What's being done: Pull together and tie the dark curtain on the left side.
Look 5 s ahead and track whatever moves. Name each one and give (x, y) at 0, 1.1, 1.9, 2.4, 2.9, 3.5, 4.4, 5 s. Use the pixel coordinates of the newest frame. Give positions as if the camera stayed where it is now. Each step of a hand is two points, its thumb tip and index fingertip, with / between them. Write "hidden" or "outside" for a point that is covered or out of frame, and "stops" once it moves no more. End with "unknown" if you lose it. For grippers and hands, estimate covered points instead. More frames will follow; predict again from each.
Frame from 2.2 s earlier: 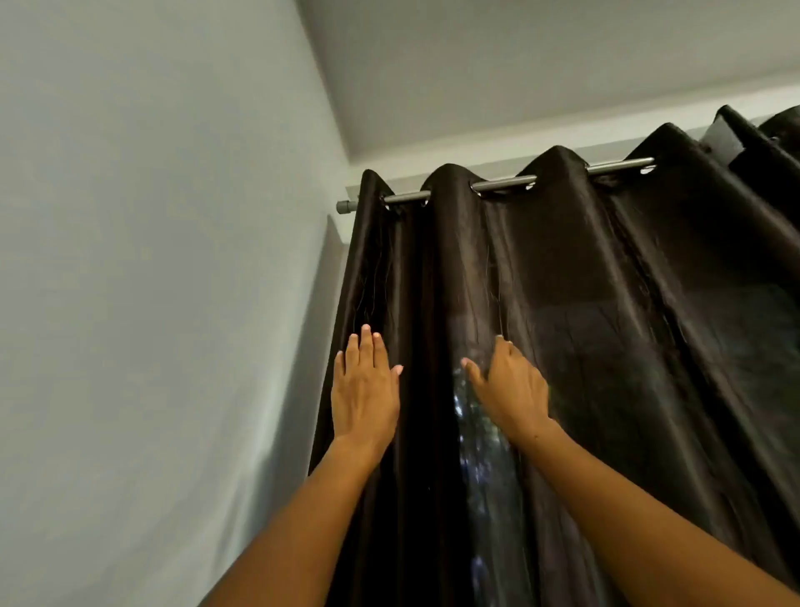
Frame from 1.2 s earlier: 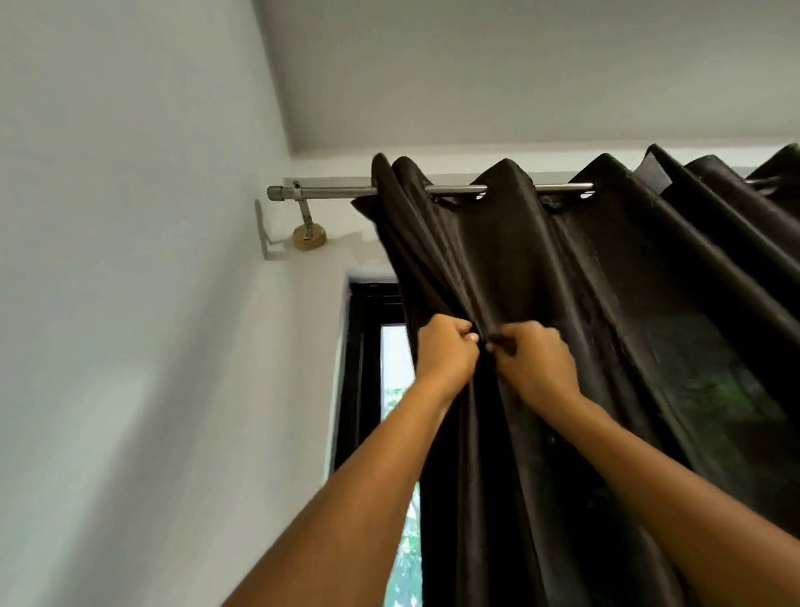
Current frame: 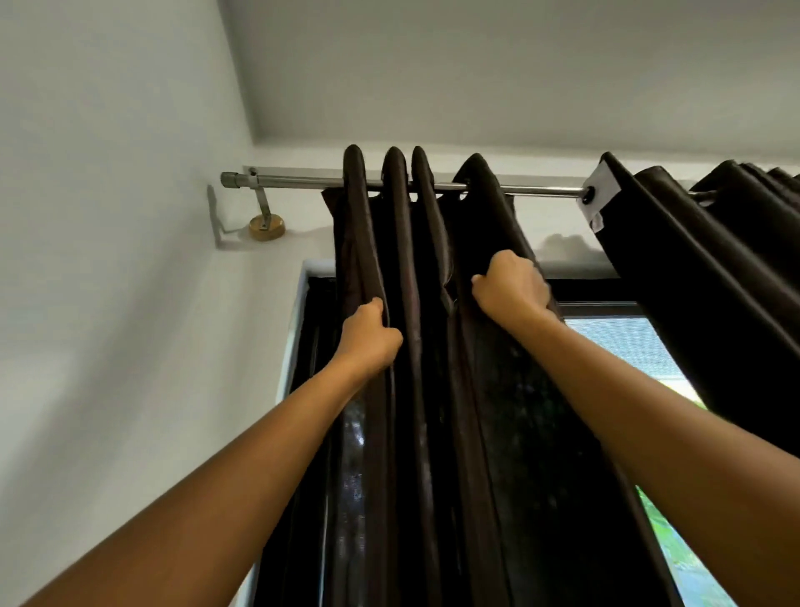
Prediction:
dark brown curtain panel: (456, 388) (353, 380) (358, 456) outside outside outside outside outside
left hand: (393, 336)/(388, 298) (296, 343)/(314, 304) (288, 532)/(295, 536) outside outside unknown
right hand: (479, 277)/(493, 275) (380, 281)/(369, 274) (316, 584)/(340, 518) outside unknown

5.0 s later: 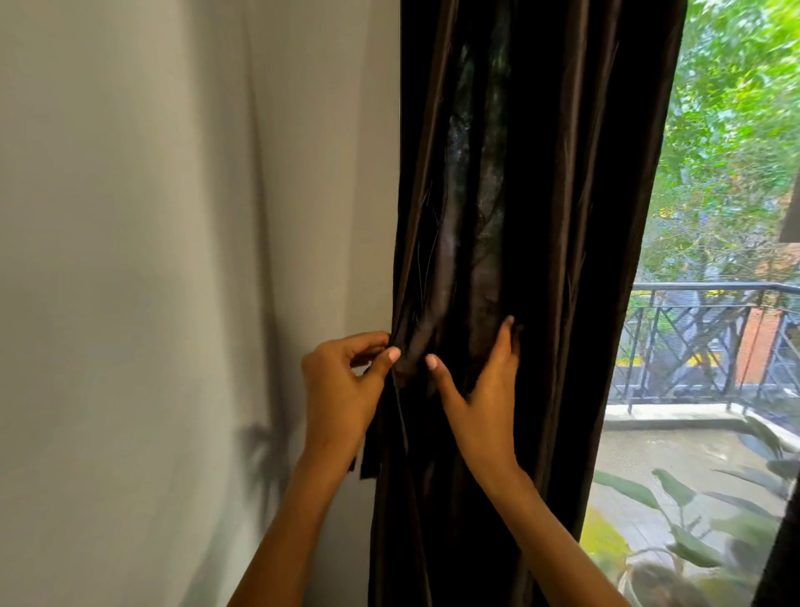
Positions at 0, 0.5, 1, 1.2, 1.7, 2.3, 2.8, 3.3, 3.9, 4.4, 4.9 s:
dark brown curtain panel: (515, 294) (532, 300) (535, 311) (538, 306) (534, 299) (529, 296) (543, 291) (551, 284) (538, 286) (545, 297) (544, 302)
left hand: (397, 347)/(394, 323) (423, 358)/(420, 340) (434, 356)/(428, 349) (427, 362)/(415, 344) (442, 373)/(437, 353) (446, 363)/(436, 355) (453, 366)/(455, 359) (438, 366)/(433, 356) (463, 371)/(463, 371) (458, 367)/(451, 361) (471, 373)/(474, 371)
right hand: (429, 356)/(500, 313) (462, 386)/(461, 348) (459, 391)/(457, 346) (461, 358)/(570, 316) (472, 400)/(482, 333) (492, 369)/(551, 321) (466, 415)/(458, 357) (477, 342)/(543, 313) (498, 423)/(482, 359) (537, 380)/(600, 326) (488, 412)/(478, 356)

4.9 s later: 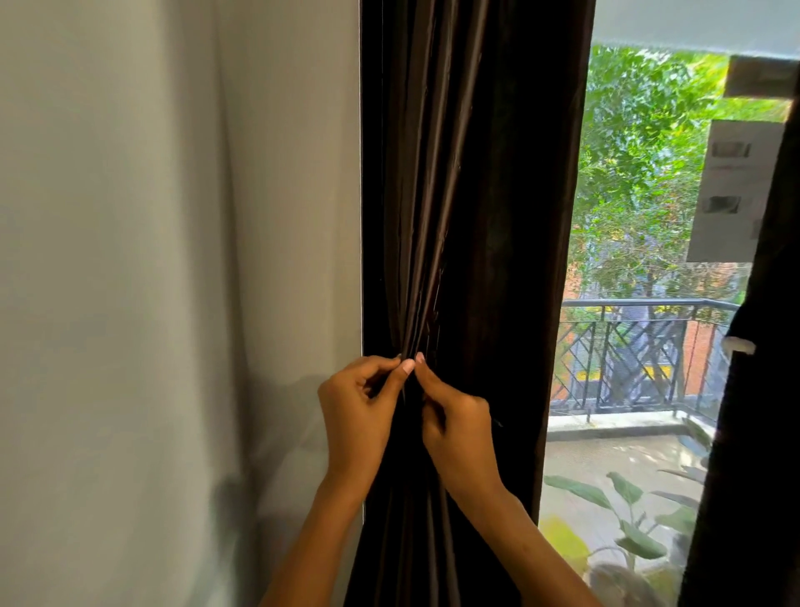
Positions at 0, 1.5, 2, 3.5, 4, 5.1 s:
dark brown curtain panel: (470, 300) (471, 309) (455, 309) (486, 298) (496, 302) (446, 298)
left hand: (410, 361)/(412, 359) (400, 354)/(393, 352) (395, 357)/(390, 354) (424, 364)/(418, 356) (431, 362)/(421, 353) (434, 362)/(422, 356)
right hand: (428, 397)/(418, 348) (418, 383)/(417, 352) (451, 368)/(452, 330) (440, 399)/(434, 360) (469, 361)/(525, 312) (439, 429)/(418, 370)

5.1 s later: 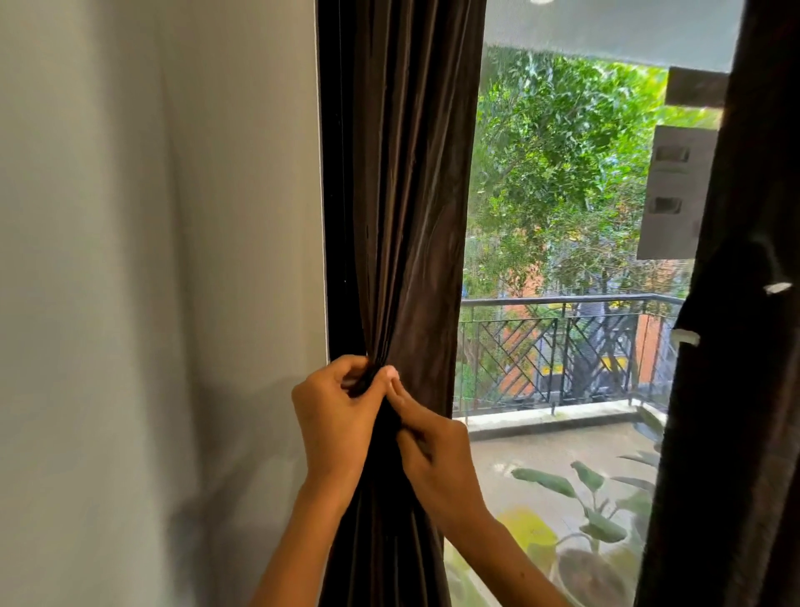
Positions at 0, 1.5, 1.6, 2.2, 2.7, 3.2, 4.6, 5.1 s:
dark brown curtain panel: (408, 300) (403, 307) (404, 307) (406, 298) (403, 300) (401, 283) (432, 317) (423, 329)
left hand: (397, 364)/(384, 359) (352, 342)/(386, 349) (391, 363)/(393, 358) (387, 381)/(396, 363) (373, 379)/(379, 369) (404, 369)/(395, 360) (430, 365)/(431, 359) (421, 359)/(419, 357)
right hand: (404, 432)/(381, 373) (383, 391)/(398, 374) (393, 389)/(403, 378) (396, 403)/(405, 384) (398, 401)/(399, 367) (388, 430)/(381, 376) (447, 364)/(445, 363) (431, 404)/(425, 380)

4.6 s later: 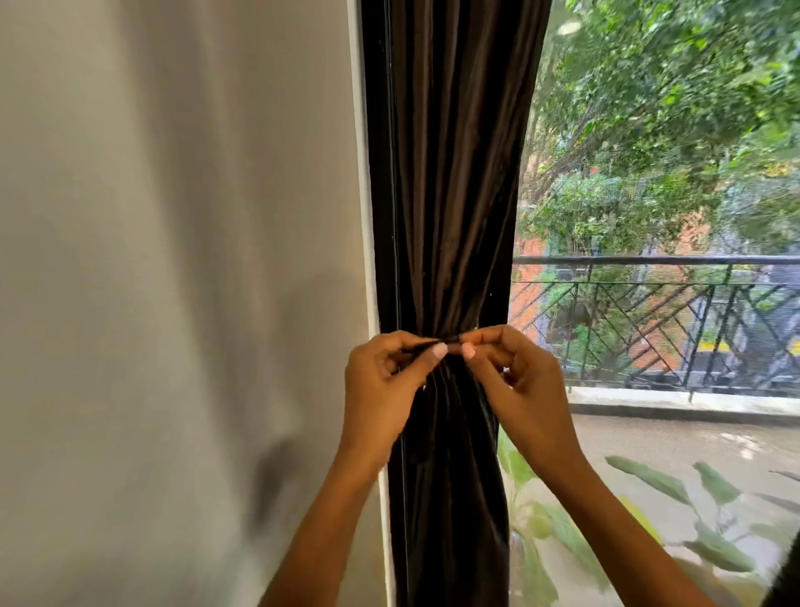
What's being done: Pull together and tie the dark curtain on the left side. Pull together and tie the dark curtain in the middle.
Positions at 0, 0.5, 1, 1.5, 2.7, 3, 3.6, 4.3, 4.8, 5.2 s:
dark brown curtain panel: (450, 288) (443, 299) (454, 285) (438, 262) (427, 263) (450, 263) (448, 259) (476, 241) outside outside
left hand: (442, 345)/(442, 338) (438, 336)/(438, 333) (449, 342)/(444, 339) (441, 351)/(423, 343) (401, 344)/(391, 327) (407, 332)/(401, 325) (386, 313)/(381, 305) (416, 317)/(417, 298) (783, 215)/outside outside
right hand: (463, 346)/(461, 345) (443, 389)/(443, 360) (474, 308)/(466, 306) (467, 304)/(462, 305) (436, 367)/(442, 344) (449, 346)/(448, 342) (471, 341)/(466, 355) (496, 322)/(488, 306) outside unknown

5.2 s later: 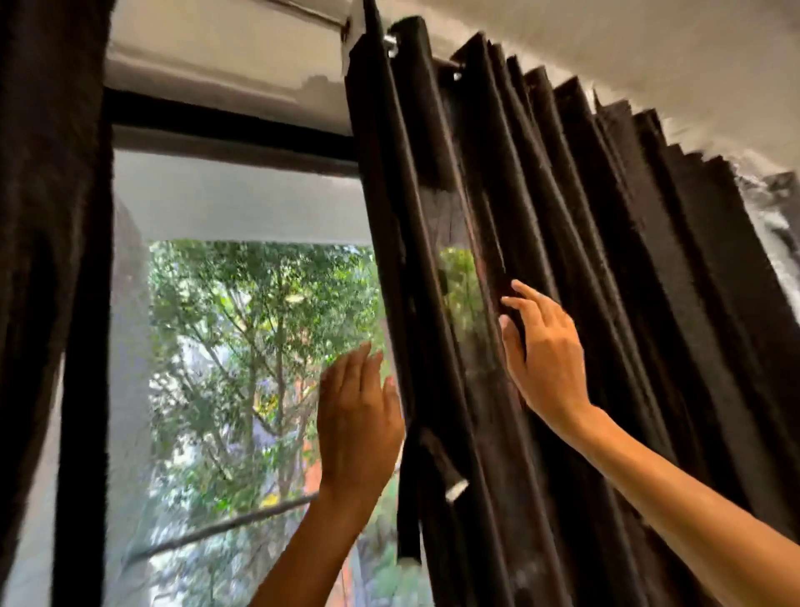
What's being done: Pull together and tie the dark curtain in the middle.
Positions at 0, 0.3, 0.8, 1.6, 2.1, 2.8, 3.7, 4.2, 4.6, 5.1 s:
dark brown curtain panel with white label: (469, 325) (475, 259) (461, 251) (476, 247) (462, 244) (435, 236) (442, 234) (423, 230) (424, 228) (400, 220)
left hand: (385, 377)/(379, 361) (431, 288)/(421, 290) (389, 258)/(380, 235) (428, 232)/(418, 236) (413, 239)/(408, 233) (380, 213)/(369, 193) (366, 178)/(360, 177) (384, 196)/(381, 171) (388, 195)/(392, 175) (375, 191)/(382, 170)
right hand: (507, 318)/(507, 304) (479, 273)/(484, 283) (450, 268)/(444, 259) (433, 276)/(418, 247) (465, 228)/(461, 215) (416, 174)/(414, 178) (435, 158)/(426, 144) (435, 163)/(435, 158) (458, 172)/(462, 170) (427, 155)/(435, 152)

